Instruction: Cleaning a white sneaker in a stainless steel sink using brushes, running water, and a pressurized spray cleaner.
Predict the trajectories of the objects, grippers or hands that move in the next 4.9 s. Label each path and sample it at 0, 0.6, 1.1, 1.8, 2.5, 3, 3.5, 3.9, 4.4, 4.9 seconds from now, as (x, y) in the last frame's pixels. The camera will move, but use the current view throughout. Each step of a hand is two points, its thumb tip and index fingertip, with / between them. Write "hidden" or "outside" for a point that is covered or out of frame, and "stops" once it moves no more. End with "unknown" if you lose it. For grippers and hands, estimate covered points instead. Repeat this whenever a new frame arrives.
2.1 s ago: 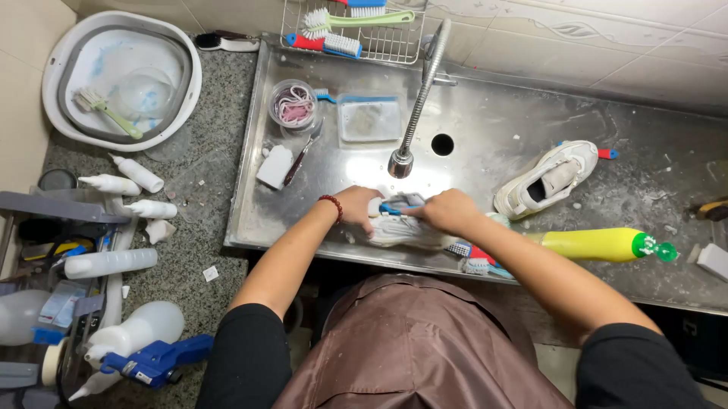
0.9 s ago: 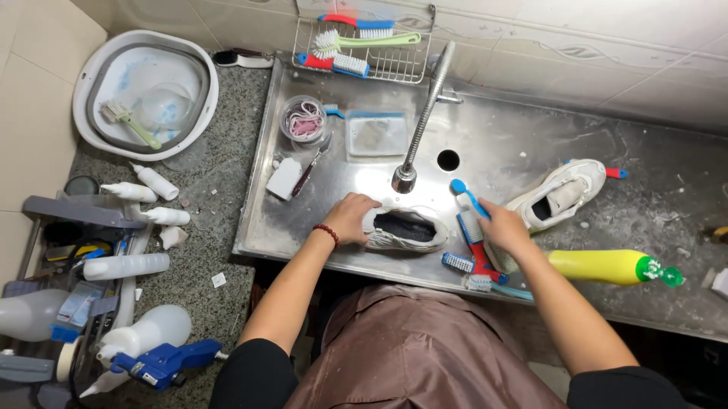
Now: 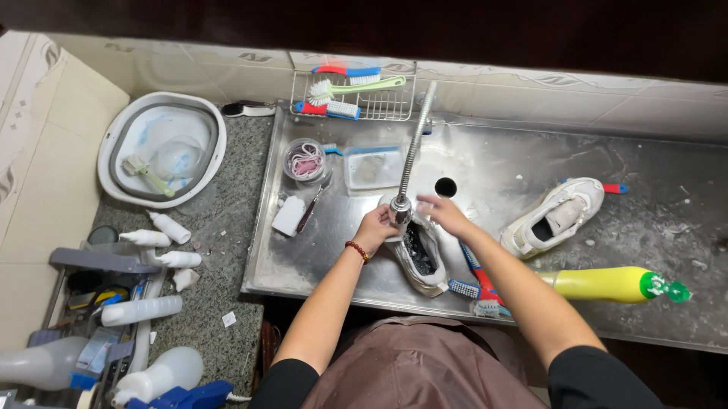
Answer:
white sneaker: (419, 256) (420, 268) (402, 267) (412, 273) (393, 249) (403, 260) (414, 263) (404, 256) (403, 244) (381, 234)
blue long-handled brush: (490, 243) (512, 245) stops
flexible chrome faucet sprayer: (400, 208) (400, 208) (400, 208) (400, 208) (400, 208) (400, 208) (400, 208) (395, 185) (394, 194) (398, 194)
left hand: (402, 233)/(402, 212) (390, 219)/(393, 213) (379, 222)/(376, 227) (379, 221)/(384, 225) (395, 269)/(394, 265) (383, 239)/(368, 210) (386, 220)/(387, 211) (369, 212)/(377, 211) (375, 201)/(381, 197) (355, 197)/(361, 192)
right hand: (418, 208)/(416, 197) (401, 221)/(401, 217) (388, 217)/(383, 223) (392, 239)/(392, 241) (412, 244)/(410, 241) (415, 241)/(409, 243) (411, 219)/(411, 183) (392, 193)/(388, 174) (401, 215)/(404, 195) (400, 234)/(402, 224)

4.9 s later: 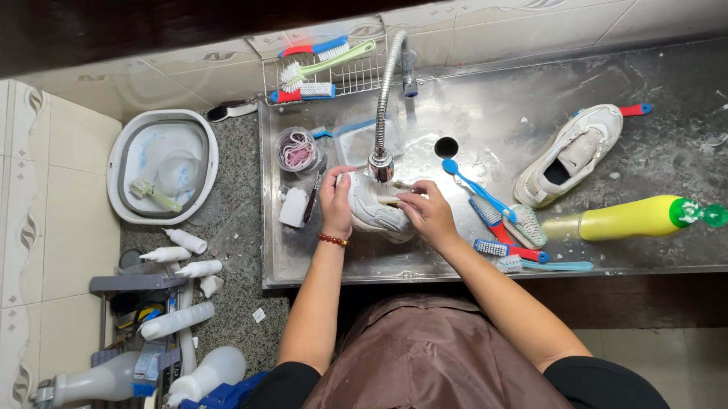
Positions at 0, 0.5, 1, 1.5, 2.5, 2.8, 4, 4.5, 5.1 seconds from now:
white sneaker: (379, 209) (373, 217) (368, 218) (392, 210) (384, 209) (373, 207) (395, 221) (377, 211) (366, 212)
left hand: (346, 176)/(352, 170) (342, 178)/(343, 175) (348, 188)/(348, 180) (348, 169)/(357, 167) (377, 190)/(349, 184) (349, 193)/(345, 182) (374, 186)/(371, 177) (358, 182)/(366, 181) (351, 201)/(371, 198)
right hand: (399, 206)/(399, 195) (392, 203)/(398, 192) (365, 202)/(368, 190) (413, 199)/(416, 179) (413, 206)/(407, 212) (403, 230)/(402, 226) (393, 208)/(390, 196) (387, 201)/(380, 193) (392, 214)/(388, 191)

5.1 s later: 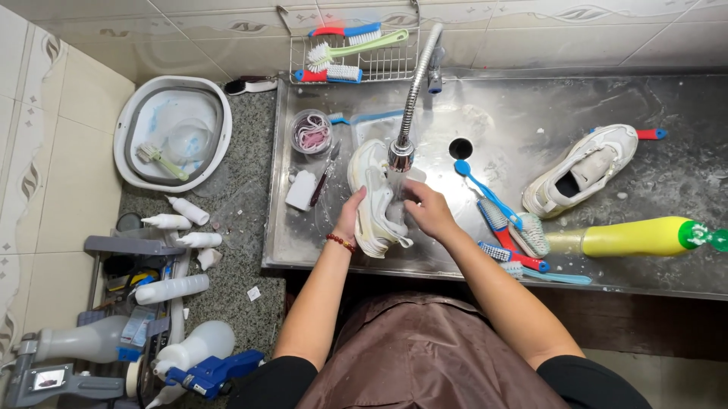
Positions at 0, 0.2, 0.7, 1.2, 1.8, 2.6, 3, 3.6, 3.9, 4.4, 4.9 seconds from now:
white sneaker: (377, 200) (381, 204) (381, 237) (378, 228) (365, 230) (366, 223) (369, 194) (373, 187) (401, 181) (434, 174) (435, 169)
left hand: (363, 187)/(383, 187) (363, 188)/(384, 189) (373, 212)/(390, 218) (364, 212)/(383, 215) (350, 210)/(369, 214) (348, 203)/(370, 204) (363, 196)/(364, 182) (361, 188)/(363, 177) (408, 208)/(375, 172) (417, 189)/(413, 186) (412, 183)/(414, 182)
right hand: (403, 204)/(402, 182) (401, 196)/(420, 159) (414, 191)/(409, 183) (418, 183)/(424, 174) (398, 187)/(392, 187) (400, 172)/(393, 170) (385, 211)/(381, 202) (392, 204)/(390, 196) (414, 196)/(420, 194) (433, 202)/(457, 173) (426, 205)/(460, 168)

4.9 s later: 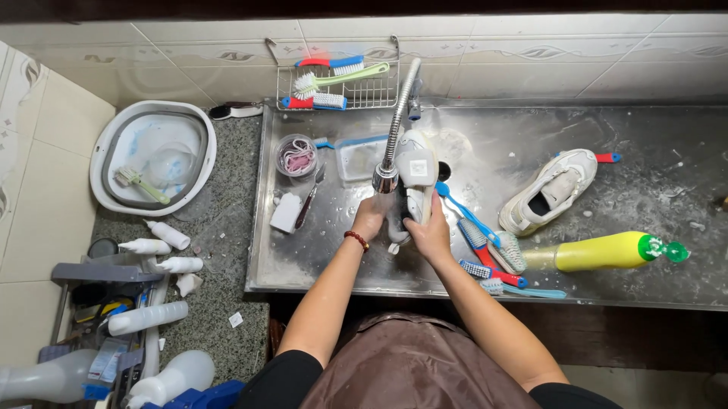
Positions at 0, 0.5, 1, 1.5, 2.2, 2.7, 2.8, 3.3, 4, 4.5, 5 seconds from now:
white sneaker: (412, 187) (420, 178) (411, 192) (424, 201) (398, 230) (399, 221) (406, 207) (427, 193) (417, 219) (446, 200) (398, 200)
left hand: (390, 202)/(392, 201) (393, 208)/(392, 209) (385, 219)/(384, 208) (402, 208)/(397, 201) (387, 210)/(380, 211) (384, 205)/(383, 198) (386, 208)/(383, 195) (378, 198)/(380, 184) (393, 175)/(400, 180) (393, 180)/(389, 171) (371, 178)/(349, 163)
right hand: (406, 221)/(435, 186) (406, 216)/(440, 181) (423, 189)/(433, 182) (432, 199)/(440, 185) (420, 209)/(419, 204) (438, 204)/(431, 197) (448, 200)/(444, 191) (442, 215)/(454, 221) (423, 272)/(422, 260) (478, 243)/(483, 254) (439, 206)/(422, 210)

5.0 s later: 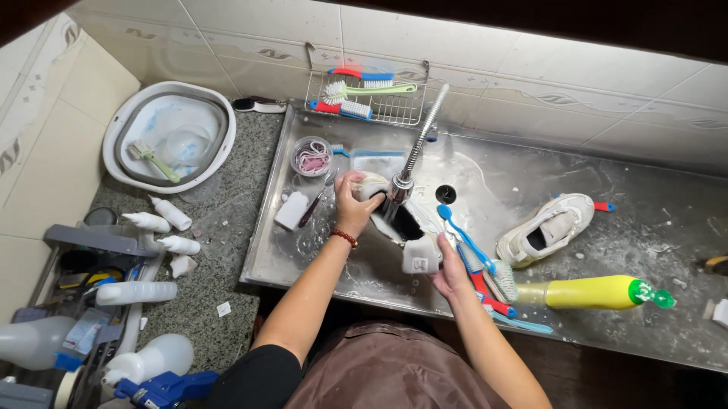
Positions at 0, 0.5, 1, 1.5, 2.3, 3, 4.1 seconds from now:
white sneaker: (404, 222) (406, 214) (440, 233) (435, 246) (410, 238) (380, 221) (354, 229)
left hand: (381, 195)/(363, 178) (379, 215)/(378, 220) (398, 217)/(386, 209) (387, 222)/(383, 215) (388, 209)/(379, 204) (343, 195)/(345, 183) (316, 222)/(321, 208)
right hand: (442, 234)/(424, 235) (435, 236)/(437, 226) (458, 246)/(459, 247) (457, 252)/(459, 254) (449, 236)/(431, 242) (419, 220)/(396, 224) (406, 220)/(400, 220)

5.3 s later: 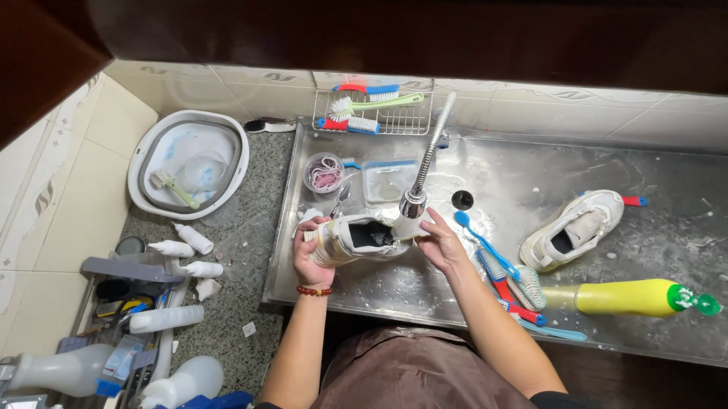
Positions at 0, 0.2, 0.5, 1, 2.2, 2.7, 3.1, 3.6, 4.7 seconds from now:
white sneaker: (362, 240) (361, 243) (356, 249) (363, 252) (411, 212) (394, 215) (397, 225) (398, 241) (400, 246)
left hand: (313, 241)/(315, 228) (317, 246)/(320, 231) (317, 253)/(318, 239) (317, 252)/(319, 240) (397, 247)/(381, 230) (384, 228)/(375, 213) (391, 237)/(383, 225) (374, 223)/(397, 226) (376, 227)/(392, 231)
right hand: (423, 223)/(424, 206) (421, 219)/(416, 211) (414, 214)/(395, 210) (416, 202)/(413, 212) (402, 236)/(429, 215) (415, 221)/(422, 219) (421, 218)/(419, 210) (415, 219)/(418, 212) (389, 240)/(388, 220)

